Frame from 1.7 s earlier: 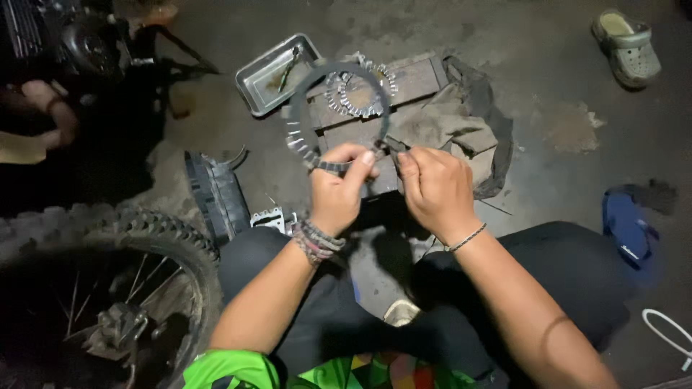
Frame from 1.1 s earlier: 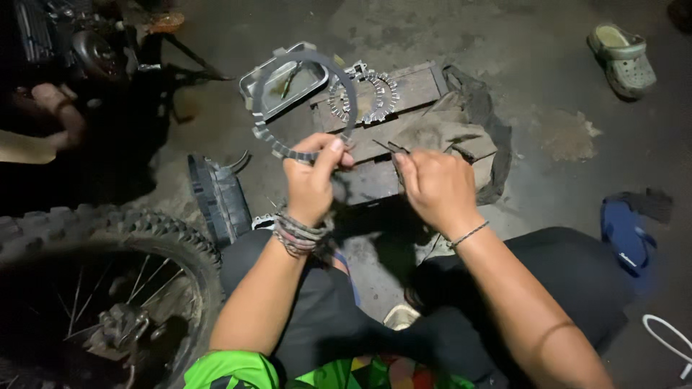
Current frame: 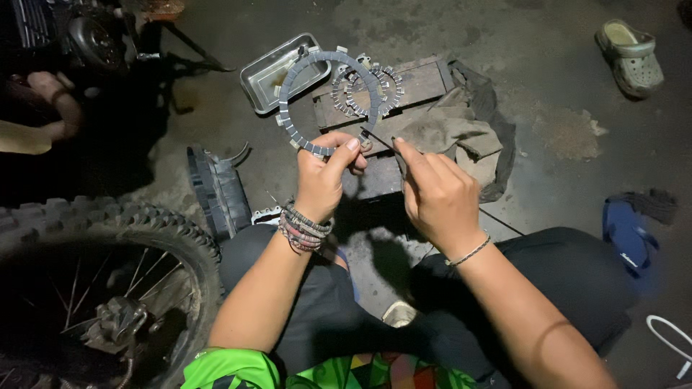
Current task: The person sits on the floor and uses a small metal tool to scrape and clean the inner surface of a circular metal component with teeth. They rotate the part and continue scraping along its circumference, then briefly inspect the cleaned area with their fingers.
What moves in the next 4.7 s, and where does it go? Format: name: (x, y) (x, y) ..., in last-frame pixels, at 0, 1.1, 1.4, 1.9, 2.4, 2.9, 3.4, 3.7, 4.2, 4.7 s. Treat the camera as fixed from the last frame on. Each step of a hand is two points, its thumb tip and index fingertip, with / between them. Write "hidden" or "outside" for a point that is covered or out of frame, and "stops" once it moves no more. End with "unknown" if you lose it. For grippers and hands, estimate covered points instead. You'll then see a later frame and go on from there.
dark toothed clutch plate ring: (329, 104) (347, 112) (277, 89) (315, 95) (341, 114) (269, 87) (320, 99) (350, 115) (358, 117) (304, 96)
long thin metal blade: (441, 182) (443, 178) (462, 176) (444, 174) (436, 174) (458, 178) (440, 176) (434, 172) (440, 173) (442, 171)
left hand: (358, 139)/(363, 147) (378, 152)/(381, 161) (317, 125)/(326, 134) (350, 137)/(355, 147) (371, 150)/(374, 160) (313, 125)/(324, 134) (354, 141)/(357, 150) (379, 156)/(380, 165) (385, 156)/(388, 166) (340, 133)/(347, 143)
right hand: (411, 170)/(397, 145) (409, 165)/(401, 151) (432, 168)/(423, 150) (414, 163)/(402, 147) (411, 164)/(397, 148) (428, 167)/(417, 154) (414, 162)/(400, 153) (411, 160)/(396, 148) (411, 160)/(402, 149) (419, 160)/(404, 150)

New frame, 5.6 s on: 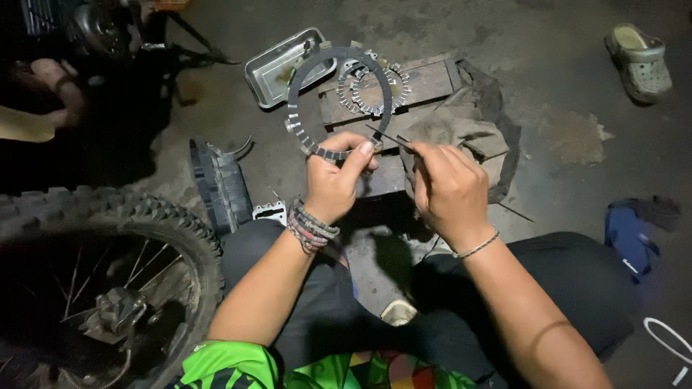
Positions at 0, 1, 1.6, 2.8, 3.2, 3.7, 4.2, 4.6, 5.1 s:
dark toothed clutch plate ring: (339, 103) (350, 103) (300, 84) (291, 79) (335, 94) (358, 104) (304, 83) (319, 88) (355, 111)
long thin metal blade: (450, 173) (452, 169) (474, 172) (479, 176) (457, 174) (450, 169) (462, 168) (454, 170) (442, 171)
left hand: (370, 143)/(374, 154) (384, 146)/(386, 155) (340, 124)/(347, 134) (333, 117)/(340, 126) (367, 136)/(369, 142) (384, 146)/(384, 156) (343, 125)/(350, 135) (357, 128)/(361, 136) (387, 144)/(387, 157)
right hand: (421, 160)/(412, 147) (429, 157)/(414, 146) (440, 159)/(432, 146) (441, 160)/(433, 146) (429, 159)/(415, 150) (418, 154)/(405, 143) (437, 166)/(425, 147) (430, 156)/(414, 143) (421, 154)/(408, 140)

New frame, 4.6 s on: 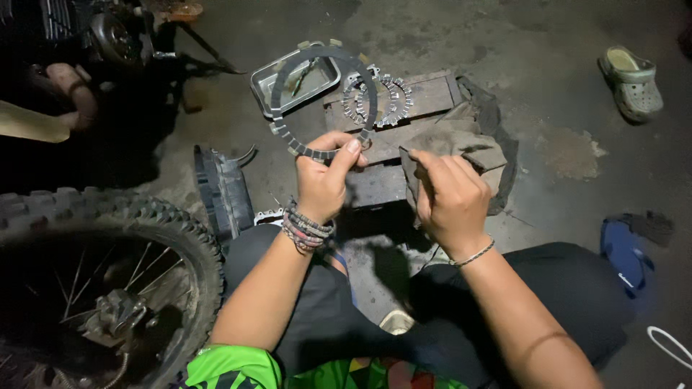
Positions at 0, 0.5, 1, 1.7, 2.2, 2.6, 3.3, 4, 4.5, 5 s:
dark toothed clutch plate ring: (324, 103) (358, 124) (331, 111) (335, 111) (336, 114) (351, 118) (341, 113) (340, 109) (351, 115) (345, 116)
left hand: (359, 140)/(364, 148) (388, 156)/(388, 168) (365, 146)/(368, 160) (364, 148)/(370, 166) (370, 151)/(374, 161) (378, 157)/(379, 172) (373, 154)/(377, 167) (363, 143)/(370, 150) (373, 149)/(379, 162) (366, 149)/(373, 164)

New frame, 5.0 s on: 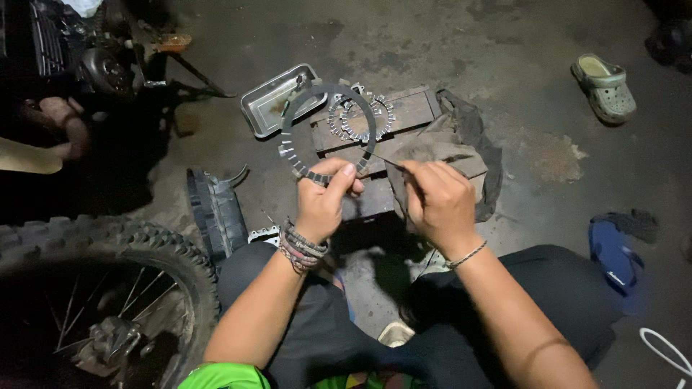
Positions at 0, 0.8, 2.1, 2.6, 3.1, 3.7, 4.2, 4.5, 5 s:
dark toothed clutch plate ring: (329, 133) (324, 123) (305, 118) (336, 128) (337, 128) (309, 119) (334, 129) (325, 130) (295, 120)
left hand: (351, 163)/(359, 177) (346, 158)/(354, 169) (332, 152)/(340, 161) (357, 164)/(363, 179) (359, 164)/(363, 178) (336, 152)/(344, 162) (358, 163)/(366, 174) (350, 161)/(358, 176) (326, 152)/(335, 160)

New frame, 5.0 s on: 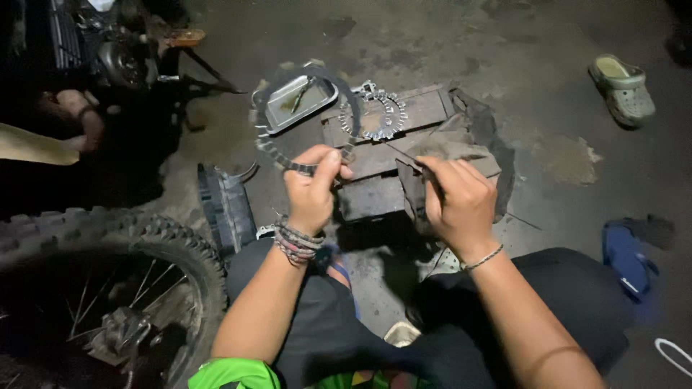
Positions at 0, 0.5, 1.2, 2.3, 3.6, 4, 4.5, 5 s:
dark toothed clutch plate ring: (308, 118) (355, 139) (315, 122) (306, 118) (381, 203) (371, 198) stops
long thin metal blade: (463, 187) (452, 191) (458, 186) (473, 191) (449, 200) (464, 195) (473, 194) (472, 200)
left hand: (339, 151)/(347, 159) (376, 170)/(380, 188) (345, 154)/(352, 162) (336, 150)/(344, 160) (381, 177)/(366, 133) (370, 167)/(367, 162) stops
right hand: (434, 172)/(420, 164) (422, 176)/(405, 165) (429, 170)/(415, 163) (436, 172)/(427, 161) (415, 179)/(413, 183) (428, 174)/(418, 182) (418, 177)/(422, 180) (419, 175)/(419, 186)

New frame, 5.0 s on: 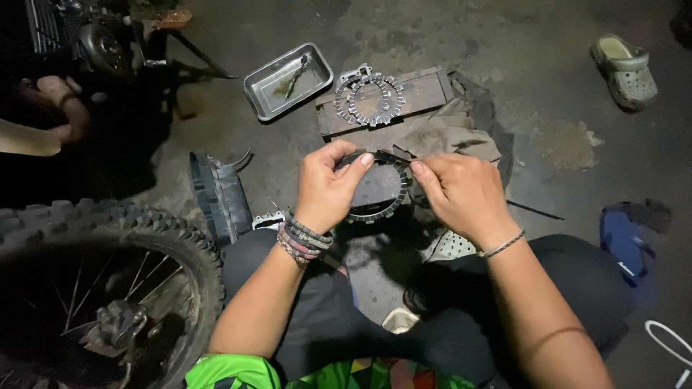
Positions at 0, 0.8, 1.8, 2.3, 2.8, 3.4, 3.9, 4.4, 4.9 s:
dark toothed clutch plate ring: (364, 185) (361, 183) (350, 178) (358, 186) (357, 182) (361, 185) (366, 189) (350, 176) (365, 186)
left hand: (367, 155)/(363, 154) (360, 153)/(353, 148) (351, 148)/(346, 146) (363, 154)/(358, 149) (353, 150)/(344, 148) (361, 150)/(353, 148) (371, 155)/(364, 152) (348, 145)/(343, 144) (371, 154)/(364, 152)
right hand: (417, 162)/(416, 173) (415, 167)/(419, 171) (420, 165)/(422, 170) (410, 168)/(411, 168) (410, 165)/(413, 157) (419, 169)/(416, 161) (409, 169)/(408, 159) (434, 162)/(433, 158) (411, 169)/(410, 159)

